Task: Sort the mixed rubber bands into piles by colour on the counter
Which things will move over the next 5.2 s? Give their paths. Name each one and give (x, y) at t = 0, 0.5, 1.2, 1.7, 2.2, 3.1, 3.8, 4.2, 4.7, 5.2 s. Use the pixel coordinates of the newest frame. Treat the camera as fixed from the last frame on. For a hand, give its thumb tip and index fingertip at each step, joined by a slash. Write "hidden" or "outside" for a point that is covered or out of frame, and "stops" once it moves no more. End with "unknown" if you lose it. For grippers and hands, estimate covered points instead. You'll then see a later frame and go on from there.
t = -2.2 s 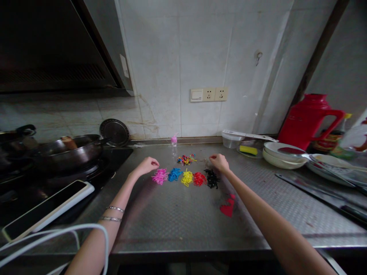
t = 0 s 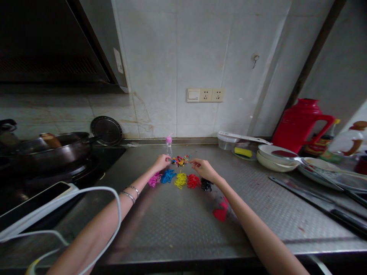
blue rubber band: (170, 161) (174, 162) (167, 169) hidden hidden hidden hidden hidden hidden hidden
left hand: (170, 162)/(172, 160) (174, 160)/(174, 160) (168, 168)/(168, 169) (160, 169)/(162, 169) (159, 177)/(161, 173) (156, 176)/(159, 177) (155, 170)/(156, 170) (156, 168)/(158, 167) stops
right hand: (194, 166)/(189, 164) (195, 167)/(190, 164) (197, 169)/(191, 166) (196, 169)/(191, 167) (174, 178)/(171, 172) (188, 162)/(187, 159) (188, 162)/(189, 162) (189, 161)/(189, 163) (190, 165)/(189, 165) (191, 171)/(188, 171)

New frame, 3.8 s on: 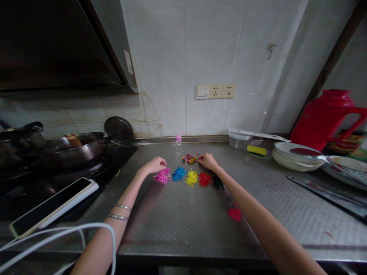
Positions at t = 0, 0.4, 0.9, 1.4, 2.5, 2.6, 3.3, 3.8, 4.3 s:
red rubber band: hidden (198, 159) (198, 161) (201, 167) hidden hidden hidden hidden hidden
left hand: (166, 168)/(167, 168) (167, 165)/(168, 164) (168, 165)/(170, 162) (168, 165)/(170, 163) (179, 163)/(179, 162) (180, 161)/(180, 160) (182, 160)/(183, 160) (180, 159)/(180, 160) (188, 163)/(189, 163)
right hand: (198, 160)/(198, 160) (199, 159)/(199, 161) (200, 163)/(199, 163) (202, 169)/(199, 169) (225, 168)/(223, 168) stops

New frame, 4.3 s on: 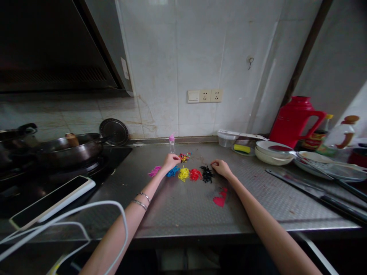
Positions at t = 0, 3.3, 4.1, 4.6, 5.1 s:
left hand: (181, 161)/(181, 161) (173, 143)/(173, 149) unknown
right hand: (214, 166)/(211, 165) (191, 156)/(189, 155) (194, 157)/(192, 157) (196, 156)/(191, 155) (201, 169)/(196, 171)

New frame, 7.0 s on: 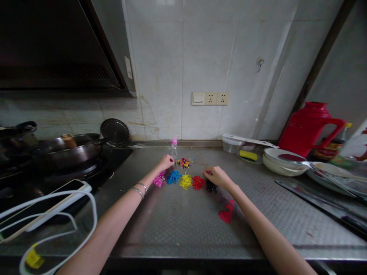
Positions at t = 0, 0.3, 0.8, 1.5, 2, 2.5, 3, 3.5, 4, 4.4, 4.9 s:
black rubber band: (174, 163) (173, 162) (178, 163) (182, 165) (201, 165) (212, 173) hidden hidden hidden hidden hidden
red rubber band: hidden hidden hidden hidden hidden hidden hidden hidden (191, 162) (194, 162) (199, 171)
left hand: (173, 163)/(175, 163) (172, 161)/(173, 162) (176, 163)/(177, 163) (180, 167)/(181, 167) (174, 170)/(175, 170) (173, 169)/(174, 169) (167, 161)/(170, 161) (163, 162)/(166, 161) (165, 161)/(168, 158) stops
right hand: (205, 173)/(204, 176) (205, 173)/(204, 175) (187, 171)/(184, 164) (184, 168)/(181, 164) (202, 167)/(199, 165) (218, 175)/(212, 172) (210, 165)/(204, 161) (191, 164)/(189, 163) (192, 164)/(191, 164) (196, 162)/(195, 159) (202, 176)/(197, 172)

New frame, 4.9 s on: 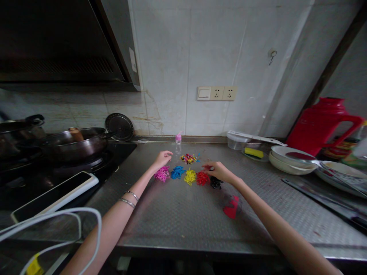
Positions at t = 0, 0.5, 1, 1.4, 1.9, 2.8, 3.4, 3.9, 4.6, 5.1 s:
left hand: (171, 158)/(174, 155) (171, 159)/(175, 156) (175, 157)/(177, 158) (179, 159)/(180, 159) (180, 157)/(181, 159) (188, 167)/(188, 169) (165, 161)/(169, 160) (159, 161)/(162, 160) stops
right hand: (207, 172)/(202, 168) (224, 166)/(221, 164) (225, 166)/(222, 164) (227, 166)/(223, 164) (227, 166)/(223, 164) (227, 167)/(223, 166) (227, 167)/(222, 166) (226, 166)/(222, 163) (196, 160)/(194, 158) (198, 158)/(196, 153)

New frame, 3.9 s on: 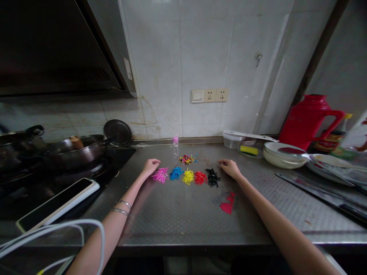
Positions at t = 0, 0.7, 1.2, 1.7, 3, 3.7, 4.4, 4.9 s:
left hand: (158, 164)/(161, 163) (157, 161)/(160, 161) (157, 161)/(160, 161) (157, 161)/(160, 161) (173, 162)/(175, 161) (181, 161)/(182, 162) (178, 160)/(179, 160) (178, 156)/(178, 156)
right hand: (223, 165)/(219, 162) (193, 161)/(191, 159) (195, 159)/(193, 153) (195, 166)/(190, 161) (219, 165)/(215, 164) stops

